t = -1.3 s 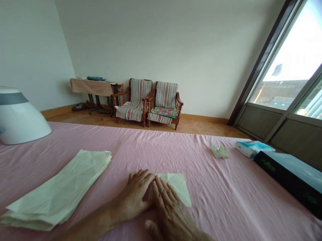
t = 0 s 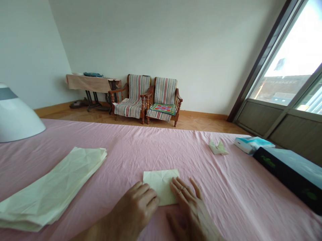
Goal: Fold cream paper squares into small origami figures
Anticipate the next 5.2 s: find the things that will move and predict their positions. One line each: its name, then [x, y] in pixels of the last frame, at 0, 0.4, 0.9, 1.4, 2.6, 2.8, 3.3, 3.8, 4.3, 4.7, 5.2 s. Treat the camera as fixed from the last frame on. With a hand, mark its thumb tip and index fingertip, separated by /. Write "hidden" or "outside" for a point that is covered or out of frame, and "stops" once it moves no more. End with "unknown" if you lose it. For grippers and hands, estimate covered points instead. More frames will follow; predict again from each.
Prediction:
cream paper sheet: [161, 187] [168, 188] [168, 196] [167, 196] [166, 192] stops
left hand: [152, 207]/[159, 214] [152, 191]/[160, 194] [159, 204]/[168, 200] [155, 204]/[158, 212] [152, 197]/[155, 197] [152, 197]/[156, 200] [152, 195]/[160, 198] [152, 195]/[158, 199] [154, 198]/[157, 198] [154, 198]/[157, 198] [152, 190]/[156, 196]
right hand: [173, 212]/[168, 185] [183, 199]/[171, 183] [181, 206]/[169, 197] [171, 209]/[168, 209] [176, 185]/[175, 173] [175, 185]/[175, 173] [178, 185]/[179, 172] [178, 186]/[180, 173] [179, 186]/[176, 174] [159, 218]/[158, 197] [149, 240]/[150, 200]

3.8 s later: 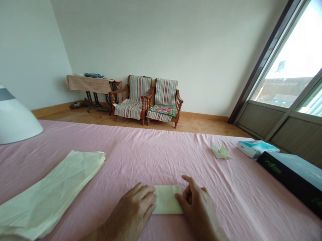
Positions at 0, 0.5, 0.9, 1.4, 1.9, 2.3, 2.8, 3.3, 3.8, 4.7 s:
left hand: [152, 204]/[159, 209] [154, 208]/[158, 207] [154, 208]/[158, 207] [152, 198]/[157, 205] [155, 209]/[157, 204] [154, 210]/[157, 203] [154, 208]/[158, 205] [154, 212]/[158, 205] [153, 208]/[158, 188] [155, 200]/[153, 207]
right hand: [179, 193]/[181, 179] [181, 194]/[178, 180] [160, 231]/[159, 207] outside/[150, 210] outside/[156, 215] [167, 234]/[178, 208] [150, 239]/[157, 193] [157, 227]/[169, 188] [173, 205]/[182, 178] [175, 206]/[170, 201]

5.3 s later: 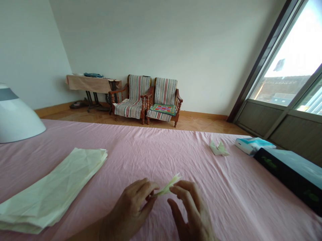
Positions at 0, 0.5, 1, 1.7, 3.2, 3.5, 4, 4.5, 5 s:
cream paper sheet: [168, 187] [165, 188] [170, 184] [165, 185] [163, 184] [163, 184] [164, 183] [165, 181] [165, 183]
left hand: [156, 195]/[161, 196] [153, 204]/[164, 192] [165, 212]/[161, 209] [161, 206]/[166, 211] [160, 210]/[164, 215] [160, 208]/[168, 210] [160, 208]/[172, 207] [163, 211]/[167, 213] [148, 204]/[166, 203]
right hand: [176, 200]/[170, 192] [179, 201]/[171, 205] [183, 197]/[176, 204] [180, 191]/[174, 195] [175, 188]/[176, 189] [175, 186]/[177, 189] [182, 182]/[179, 180] [167, 208]/[163, 192] [168, 209]/[167, 186]

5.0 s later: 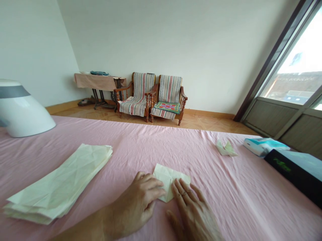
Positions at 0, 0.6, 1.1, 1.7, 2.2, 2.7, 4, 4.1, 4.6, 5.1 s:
cream paper sheet: [170, 182] [168, 188] stops
left hand: [152, 202]/[170, 202] [158, 202]/[158, 211] [160, 194]/[156, 197] [157, 194]/[166, 181] [160, 194]/[163, 191] [161, 195]/[166, 194] [148, 179]/[153, 174] [148, 177]/[156, 172] [162, 202]/[177, 198] [164, 205]/[177, 201]
right hand: [172, 208]/[171, 185] [177, 209]/[169, 198] [182, 215]/[171, 209] [183, 212]/[171, 209] [182, 213]/[171, 209] [183, 213]/[171, 206] [176, 216]/[167, 209] [176, 217]/[166, 209] [178, 217]/[167, 211] [183, 213]/[171, 196]

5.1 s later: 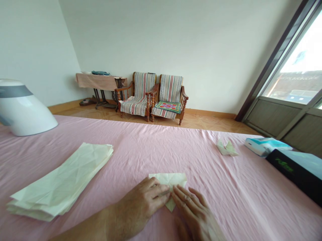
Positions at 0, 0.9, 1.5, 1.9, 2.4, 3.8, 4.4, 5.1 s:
left hand: [164, 204]/[177, 200] [164, 203]/[178, 202] [163, 207]/[175, 203] [168, 214]/[175, 210] [166, 213]/[173, 212] [164, 213]/[174, 216] [164, 211]/[175, 215] [161, 187]/[165, 180]
right hand: [183, 212]/[171, 195] [183, 217]/[167, 207] [186, 213]/[174, 211] [185, 205]/[172, 193] [185, 206]/[177, 189] [182, 178]/[177, 173] [182, 181]/[180, 184] [184, 185]/[181, 186]

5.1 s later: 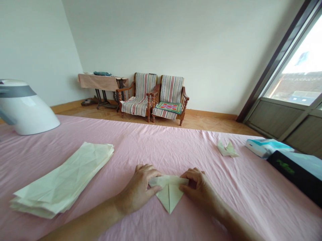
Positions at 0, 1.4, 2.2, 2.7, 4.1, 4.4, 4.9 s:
left hand: [161, 187]/[165, 180] [160, 186]/[167, 185] [159, 184]/[165, 191] [154, 187]/[154, 193] [163, 200]/[164, 194] [156, 192]/[156, 194] [155, 187]/[152, 195]
right hand: [183, 185]/[180, 186] [174, 186]/[172, 188] [182, 189]/[172, 193] [189, 191]/[180, 195] [173, 199]/[169, 188] [180, 196]/[178, 186] [189, 186]/[187, 190]

